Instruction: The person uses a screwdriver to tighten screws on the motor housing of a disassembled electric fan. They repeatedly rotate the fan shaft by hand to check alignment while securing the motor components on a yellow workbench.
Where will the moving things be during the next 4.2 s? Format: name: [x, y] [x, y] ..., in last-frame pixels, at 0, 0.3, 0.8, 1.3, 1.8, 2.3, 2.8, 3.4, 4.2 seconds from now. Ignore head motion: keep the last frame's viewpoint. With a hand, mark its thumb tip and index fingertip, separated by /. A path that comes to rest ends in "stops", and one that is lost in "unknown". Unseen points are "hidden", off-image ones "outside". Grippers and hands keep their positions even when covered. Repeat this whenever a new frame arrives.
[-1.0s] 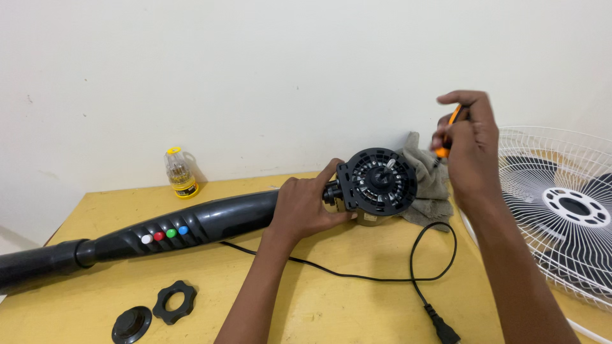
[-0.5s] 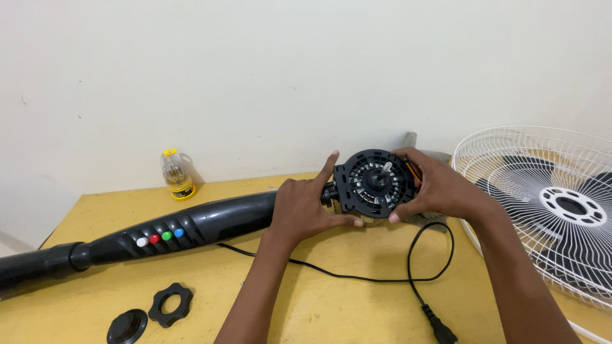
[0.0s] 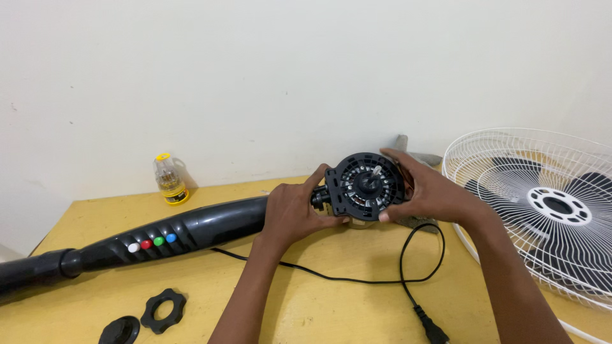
orange and black screwdriver: [423, 141] [438, 112] [368, 160] [369, 160] [366, 159] [365, 160] [363, 160] [357, 163] [373, 163]
right hand: [382, 214]/[389, 153] [429, 123]/[452, 75] [361, 167]/[357, 135] [361, 165]/[359, 138] [353, 173]/[354, 134] [364, 155]/[362, 122] [365, 160]/[371, 139] [358, 163]/[354, 142] [357, 165]/[367, 147]

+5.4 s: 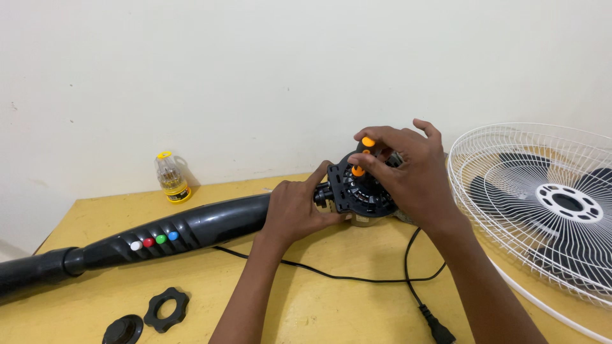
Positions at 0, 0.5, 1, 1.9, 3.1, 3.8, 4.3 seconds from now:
right hand: [352, 162]/[361, 142] [369, 158]/[357, 125] [355, 160]/[370, 128] [363, 158]/[360, 128] [355, 161]/[364, 140] [363, 160]/[357, 136] [357, 159]/[364, 119]

